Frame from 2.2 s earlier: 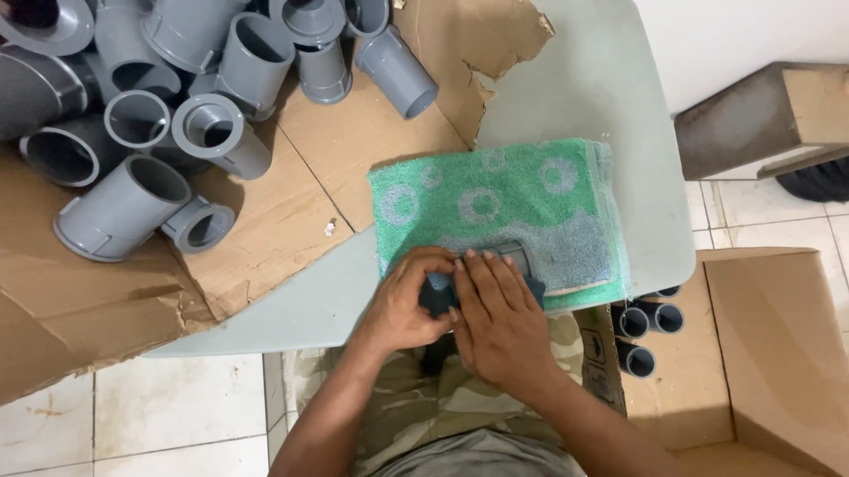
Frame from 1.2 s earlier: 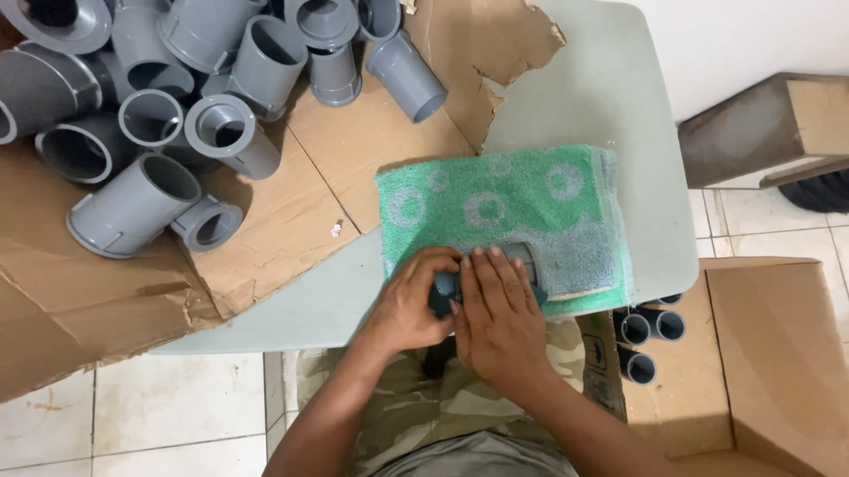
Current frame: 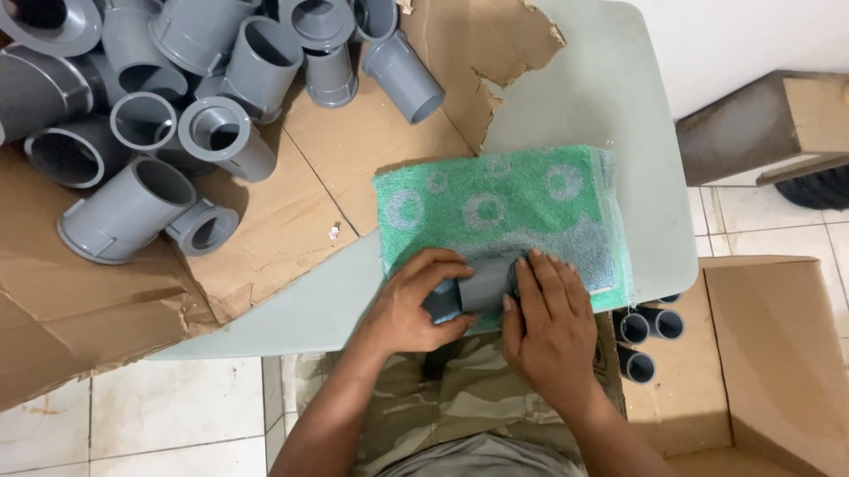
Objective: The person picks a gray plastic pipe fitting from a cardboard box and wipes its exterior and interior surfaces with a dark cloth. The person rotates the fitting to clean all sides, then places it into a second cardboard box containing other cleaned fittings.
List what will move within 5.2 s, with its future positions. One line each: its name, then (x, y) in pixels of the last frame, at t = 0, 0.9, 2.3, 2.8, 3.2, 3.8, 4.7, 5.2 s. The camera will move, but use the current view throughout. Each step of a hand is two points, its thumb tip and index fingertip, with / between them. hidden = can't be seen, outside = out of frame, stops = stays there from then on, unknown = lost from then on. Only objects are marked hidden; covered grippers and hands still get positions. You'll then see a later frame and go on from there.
gray plastic pipe fitting: (494, 281) (484, 281) (493, 286) (493, 277) (481, 281) (486, 267) (475, 274) (470, 261)
dark cloth: (517, 273) hidden (515, 288) (504, 284) (496, 273) (490, 290) (488, 274) (489, 278)
left hand: (469, 318)/(469, 273) (467, 316)/(467, 268) (474, 313)/(474, 278) (464, 316)/(469, 273) (470, 310)/(466, 282) (460, 302)/(467, 286) (468, 295)/(484, 258) (504, 341)/(497, 281)
right hand: (511, 298)/(518, 263) (497, 300)/(494, 265) (508, 322)/(513, 288) (488, 330)/(480, 293) (491, 301)/(495, 265) (471, 310)/(498, 266) (480, 279)/(482, 244) (483, 279)/(483, 248)

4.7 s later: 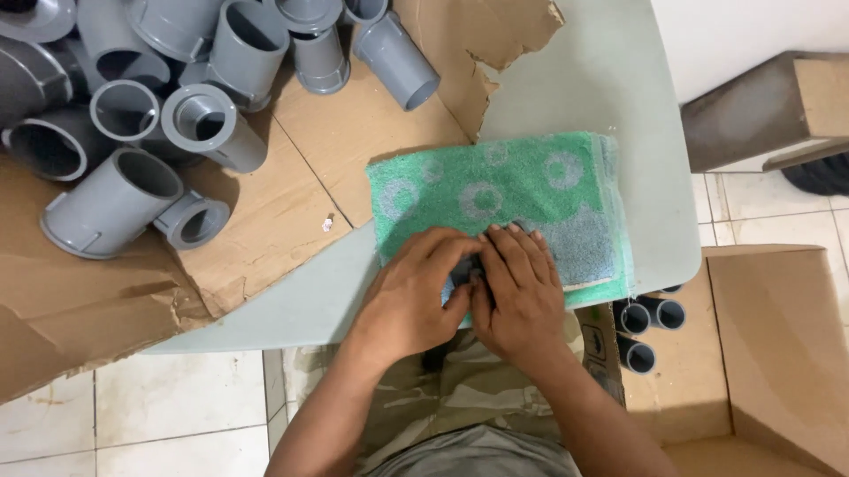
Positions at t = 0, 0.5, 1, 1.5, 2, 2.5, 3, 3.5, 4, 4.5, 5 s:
gray plastic pipe fitting: (470, 269) (464, 256) (474, 268) (480, 270) (476, 267) (487, 256) (483, 264) (496, 259) (475, 267) (487, 266) (490, 256)
dark cloth: (483, 269) (483, 273) (484, 278) (484, 283) (496, 245) (486, 248) (504, 247) (483, 253) (493, 250) (520, 247) (475, 246)
left hand: (462, 291)/(478, 253) (498, 339)/(491, 277) unknown
right hand: (474, 274)/(476, 238) (478, 274)/(477, 243) (481, 281)/(479, 247) (479, 281)/(478, 247) (477, 282)/(482, 250) (467, 288)/(464, 254) (495, 279)/(493, 247) (462, 297)/(454, 266) (482, 283)/(480, 253) (514, 272)/(514, 245) (463, 285)/(457, 255)

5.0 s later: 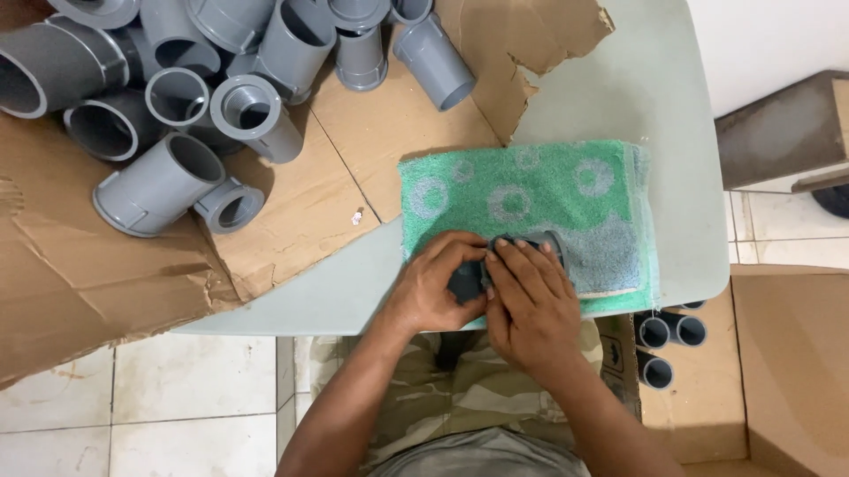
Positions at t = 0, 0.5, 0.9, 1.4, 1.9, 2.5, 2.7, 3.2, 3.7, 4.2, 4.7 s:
gray plastic pipe fitting: (520, 254) (510, 266) (507, 267) (527, 260) (528, 257) (504, 271) (505, 270) (506, 267) (511, 260) stops
dark cloth: (507, 244) (526, 266) (531, 248) (503, 255) (504, 252) (530, 246) (530, 246) (530, 242) (544, 237) (538, 234) (537, 244)
right hand: (492, 282)/(488, 252) (518, 303)/(520, 270) (522, 286)/(514, 253) (496, 297)/(485, 263) (499, 292)/(490, 259) (519, 286)/(510, 254) (520, 283)/(516, 249) (522, 279)/(517, 242) (533, 280)/(531, 242) (533, 273)/(527, 236) (540, 279)/(531, 242)

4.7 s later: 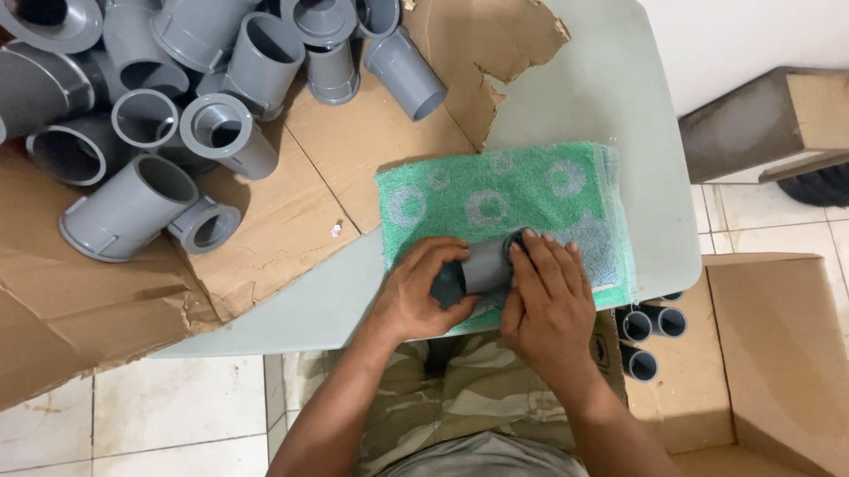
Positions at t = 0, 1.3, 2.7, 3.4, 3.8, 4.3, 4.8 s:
dark cloth: (515, 246) (478, 252) (520, 270) (483, 259) (500, 264) (490, 271) (500, 269)
left hand: (473, 293)/(467, 256) (473, 298)/(469, 262) (479, 302)/(466, 261) (468, 308)/(469, 260) (474, 304)/(475, 269) (474, 305)/(477, 271) (474, 303)/(477, 263)
right hand: (519, 281)/(508, 245) (479, 296)/(467, 257) (520, 291)/(524, 258) (474, 303)/(465, 267) (491, 295)/(489, 261) (483, 288)/(482, 260) (480, 305)/(477, 279)

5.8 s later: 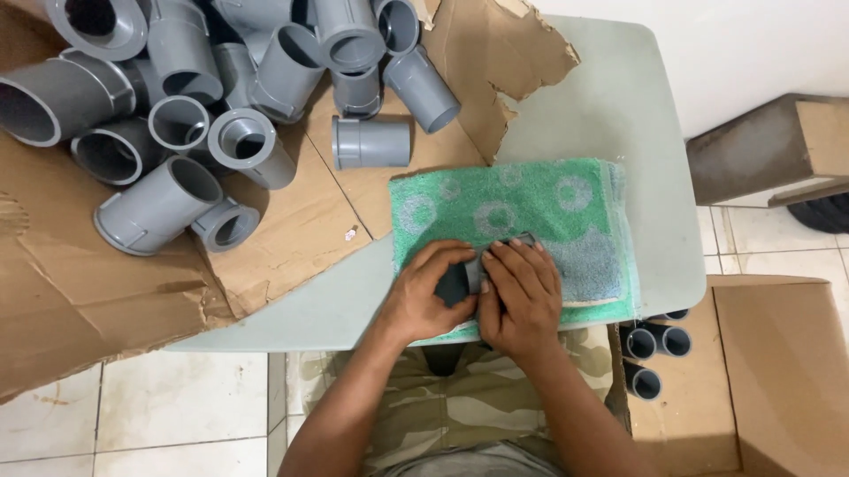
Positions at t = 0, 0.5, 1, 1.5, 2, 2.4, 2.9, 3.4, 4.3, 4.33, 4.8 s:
gray plastic pipe fitting: (486, 268) (502, 262) (500, 263) (502, 263) (501, 256) (505, 261) (493, 269) (503, 263) (502, 260) (502, 259) (501, 275)
dark cloth: (494, 256) (501, 267) (501, 268) (502, 270) (501, 259) (476, 315) (483, 309) (495, 310) (483, 320) (486, 320) (498, 321)
left hand: (474, 298)/(474, 255) (473, 302)/(478, 260) (475, 302)/(477, 261) (476, 301)/(477, 261) (473, 298)/(476, 260) (469, 303)/(467, 249) (468, 303)/(474, 260) (474, 300)/(476, 265) (484, 307)/(479, 294) (486, 310)/(481, 298) (490, 317)/(484, 306)
right hand: (484, 278)/(481, 256) (484, 296)/(482, 275) (483, 296)/(483, 275) (484, 296)/(482, 275) (488, 291)/(487, 264) (473, 280)/(470, 250) (485, 273)/(491, 244) (504, 303)/(496, 275) (485, 292)/(472, 265) (489, 299)/(475, 271) (512, 303)/(505, 276)

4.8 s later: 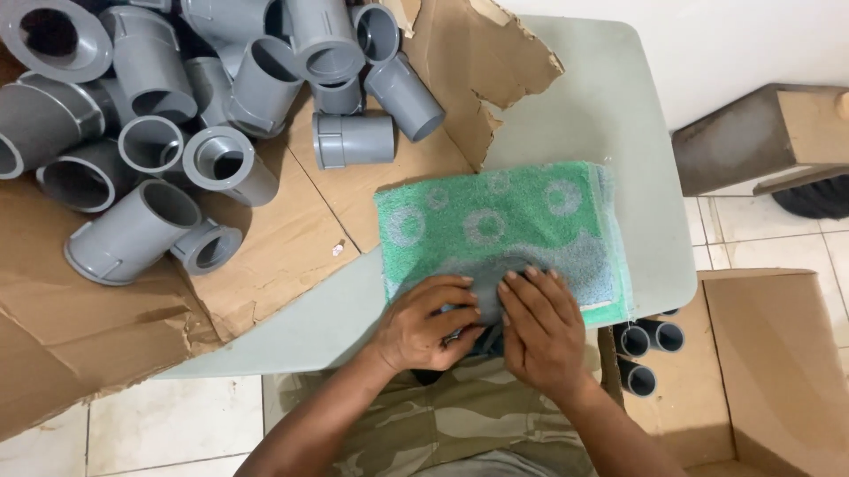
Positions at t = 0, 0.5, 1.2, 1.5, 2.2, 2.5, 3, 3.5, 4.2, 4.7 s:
gray plastic pipe fitting: (494, 288) (507, 287) (481, 279) (476, 289) (481, 298) (478, 296) (485, 286) (488, 289) (487, 294) (489, 297)
dark cloth: (492, 335) (483, 291) (493, 327) (491, 316) (498, 315) (500, 304) stops
left hand: (485, 331)/(478, 321) (478, 330)/(475, 296) (475, 313)/(452, 264) (468, 322)/(476, 289) (472, 324)/(478, 306) (483, 332)/(481, 322) (474, 318)/(479, 318) (477, 321)/(475, 319) (475, 324)/(474, 324) (469, 320)/(474, 315)
right hand: (506, 315)/(498, 288) (482, 330)/(467, 302) (494, 313)/(489, 292) (503, 326)/(484, 301) (522, 316)/(496, 305) (512, 338)/(485, 320) (519, 326)/(493, 316) (522, 328)/(489, 322) (520, 333)/(492, 322) (525, 334)/(490, 322)

